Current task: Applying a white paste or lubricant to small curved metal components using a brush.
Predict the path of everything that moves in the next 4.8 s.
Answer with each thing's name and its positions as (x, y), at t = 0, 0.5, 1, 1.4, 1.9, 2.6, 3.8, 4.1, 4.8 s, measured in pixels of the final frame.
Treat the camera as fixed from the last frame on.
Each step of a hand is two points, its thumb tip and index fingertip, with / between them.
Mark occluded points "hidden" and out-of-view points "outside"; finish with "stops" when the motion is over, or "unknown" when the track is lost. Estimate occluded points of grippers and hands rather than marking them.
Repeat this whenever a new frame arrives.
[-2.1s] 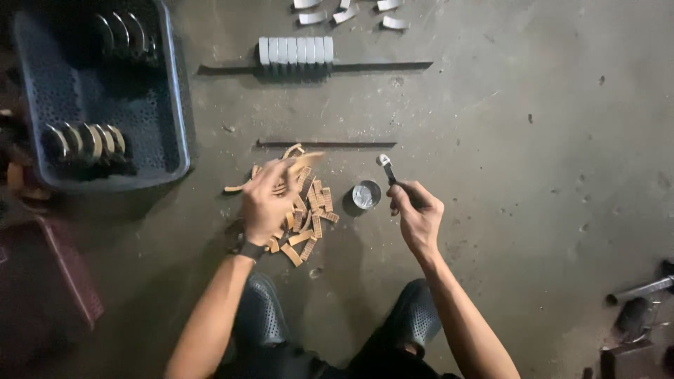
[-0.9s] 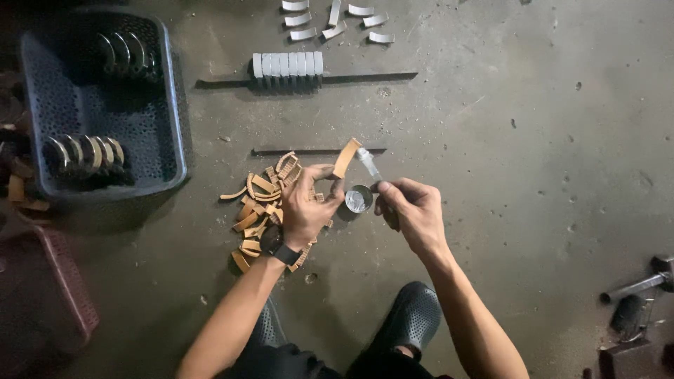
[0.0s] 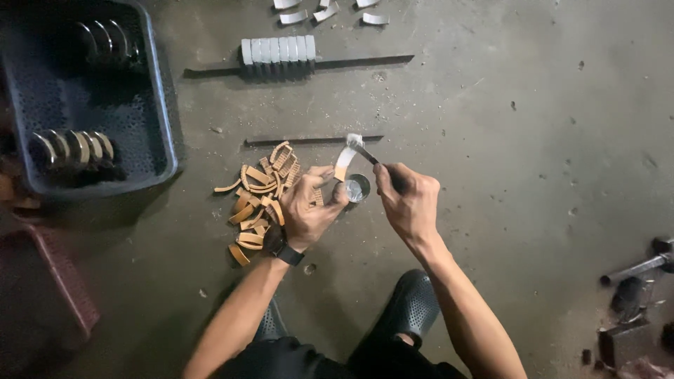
metal paste spatula: (371, 157) (367, 155) (381, 147) (369, 162) (371, 163) (357, 172) (389, 147) (386, 156) (369, 161)
curved tan strip: (344, 160) (345, 190) (321, 229) (316, 226) (307, 186) (316, 157) (346, 169) (340, 161) (256, 7)
left hand: (344, 185)/(324, 182) (331, 175)/(338, 158) (287, 154)/(291, 138) (323, 225)/(310, 217) (305, 195)/(303, 181) (311, 177)/(301, 166) (337, 193)/(322, 187) (328, 188)/(320, 175) (243, 21)/(239, 12)
right hand: (379, 168)/(381, 176) (372, 174)/(368, 164) (381, 169)/(378, 164) (374, 177)/(374, 169) (375, 179)/(374, 173) (368, 184)/(359, 192) (397, 165)/(391, 164) (396, 170)/(391, 171) (375, 175)/(377, 170)

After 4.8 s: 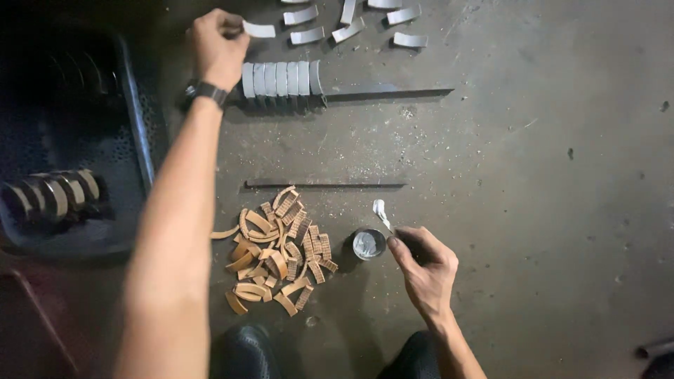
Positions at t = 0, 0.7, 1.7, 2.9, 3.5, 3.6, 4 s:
metal paste spatula: (388, 223) (375, 229) (372, 240) (429, 210) (396, 200) (393, 202) (373, 240)
curved tan strip: hidden hidden (328, 222) (353, 237) (372, 245) (370, 243) (352, 234)
left hand: (245, 34)/(242, 22) (260, 200)/(257, 193) (318, 248)/(311, 233) (337, 256)/(327, 237) (358, 267)/(347, 229) (357, 264)/(347, 239) (343, 259)/(327, 243)
right hand: (393, 243)/(396, 234) (382, 249)/(385, 238) (386, 259)/(377, 269) (434, 233)/(427, 231) (397, 233)/(393, 220) (398, 232)/(392, 221) (387, 255)/(379, 258)

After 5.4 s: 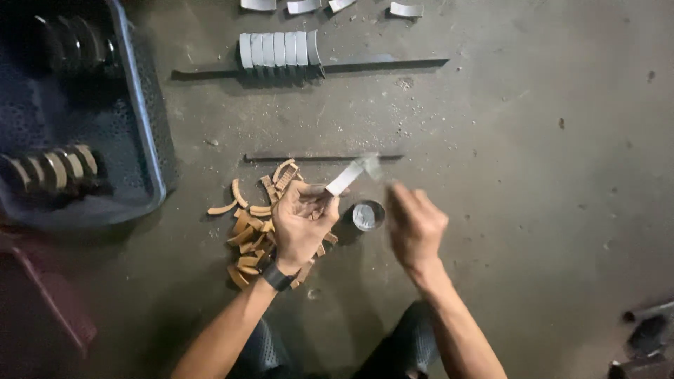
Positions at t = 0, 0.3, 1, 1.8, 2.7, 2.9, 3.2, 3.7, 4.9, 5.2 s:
metal paste spatula: (381, 178) (393, 161) (391, 154) (357, 181) (367, 173) (372, 172) (362, 198) (358, 207) (374, 172) (377, 192)
curved tan strip: (345, 177) (324, 43) hidden hidden hidden hidden hidden hidden hidden hidden
curved tan strip: hidden hidden hidden hidden (345, 208) (352, 206) (336, 193) (335, 186) (357, 212) (348, 196)
left hand: (334, 202)/(323, 192) (310, 52)/(307, 42) outside (267, 192)/(265, 186) (341, 225)/(331, 200) (341, 224)/(333, 210) (332, 218)/(319, 207) (331, 212)/(316, 204) (350, 231)/(341, 207) (337, 219)/(326, 207)
right hand: (392, 194)/(394, 183) (398, 176)/(398, 169) (394, 171)/(394, 161) (362, 198)/(367, 182) (363, 197)/(361, 191) (371, 194)/(366, 190) (372, 214)/(364, 219) (369, 221)/(368, 217) (375, 198)/(374, 190) (389, 212)/(381, 215)

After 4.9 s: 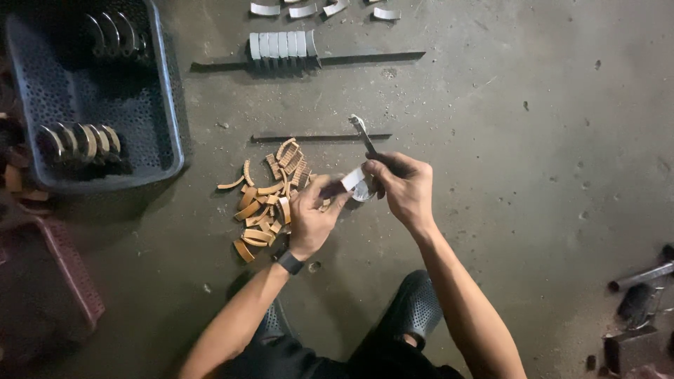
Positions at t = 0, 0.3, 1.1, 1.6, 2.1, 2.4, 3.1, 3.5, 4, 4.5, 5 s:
metal paste spatula: (368, 141) (371, 160) (369, 164) (409, 163) (418, 165) (377, 146) (342, 157) (341, 157) (355, 152) (364, 153) (363, 153)
curved tan strip: (354, 178) (345, 164) (346, 163) (340, 55) hidden hidden hidden hidden hidden hidden hidden
curved tan strip: hidden hidden hidden hidden hidden hidden (239, 161) (231, 159) (302, 137) (325, 143) (334, 153)
left hand: (349, 197)/(339, 174) (337, 185)/(326, 174) (342, 182)/(324, 179) (329, 67)/(322, 56) outside (334, 87)/(335, 82) (251, 174)/(246, 169) (253, 176)/(250, 167) (307, 164)/(295, 153) (328, 173)/(311, 166) (335, 178)/(317, 176)
right hand: (370, 163)/(368, 158) (382, 176)/(376, 182) (377, 173)/(377, 174) (414, 173)/(409, 174) (422, 173)/(418, 173) (381, 155)/(385, 147) (350, 170)/(354, 162) (347, 168)/(352, 158) (367, 169)/(356, 175) (373, 165)/(368, 166) (373, 161)/(373, 160)

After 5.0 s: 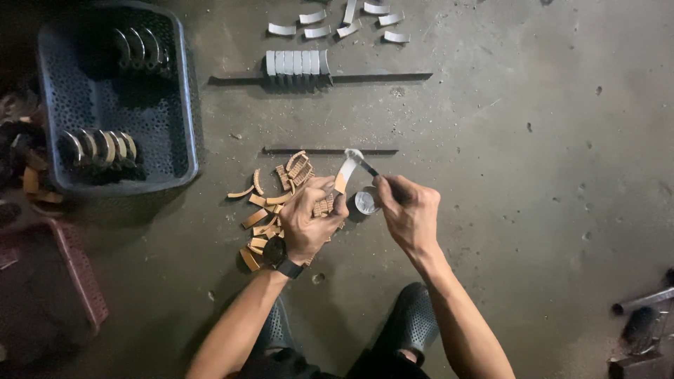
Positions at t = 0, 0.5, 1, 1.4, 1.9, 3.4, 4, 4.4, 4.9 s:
metal paste spatula: (371, 171) (358, 162) (378, 148) (369, 179) (374, 177) (375, 169) (366, 175) (370, 162) (380, 179)
curved tan strip: (345, 173) (347, 201) (359, 176) (347, 170) (354, 173) (379, 30) stops
curved tan strip: hidden hidden hidden hidden hidden hidden hidden (353, 188) (356, 168)
left hand: (344, 193)/(327, 191) (342, 183)/(355, 166) (347, 195)/(339, 179) (341, 190)/(332, 182) (347, 195)/(334, 189) (297, 151)/(290, 149) (290, 185)/(292, 180) (343, 193)/(341, 187) (355, 193)/(341, 181)
right hand: (380, 178)/(380, 177) (366, 185)/(363, 172) (388, 168)/(380, 166) (381, 188)/(376, 191) (383, 185)/(381, 184) (382, 184)/(387, 173) (373, 190)/(377, 177) (371, 179)/(372, 172) (392, 192)/(385, 202)

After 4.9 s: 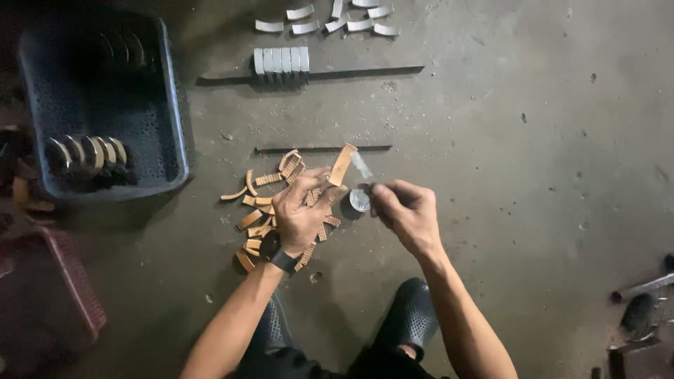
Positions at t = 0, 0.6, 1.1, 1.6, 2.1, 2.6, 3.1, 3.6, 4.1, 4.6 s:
metal paste spatula: (366, 175) (357, 180) (403, 148) (348, 162) (373, 147) (374, 166) (369, 170) (376, 194) (384, 187) (368, 198)
curved tan strip: (342, 164) (343, 165) (342, 173) (345, 199) (356, 177) (336, 162) (345, 169) (250, 35) (250, 23) (250, 9)
left hand: (341, 190)/(327, 178) (340, 190)/(326, 183) (328, 189)/(324, 175) (342, 181)/(353, 174) (343, 196)/(336, 181) (332, 184)/(322, 176) (341, 191)/(326, 188) (244, 52)/(235, 49) unknown
right hand: (378, 187)/(372, 198) (368, 192)/(366, 189) (408, 164)/(400, 166) (358, 182)/(354, 175) (381, 169)/(375, 166) (383, 178)/(379, 182) (377, 176)/(377, 176) (384, 204)/(380, 212) (390, 197)/(386, 198) (376, 212)/(378, 203)

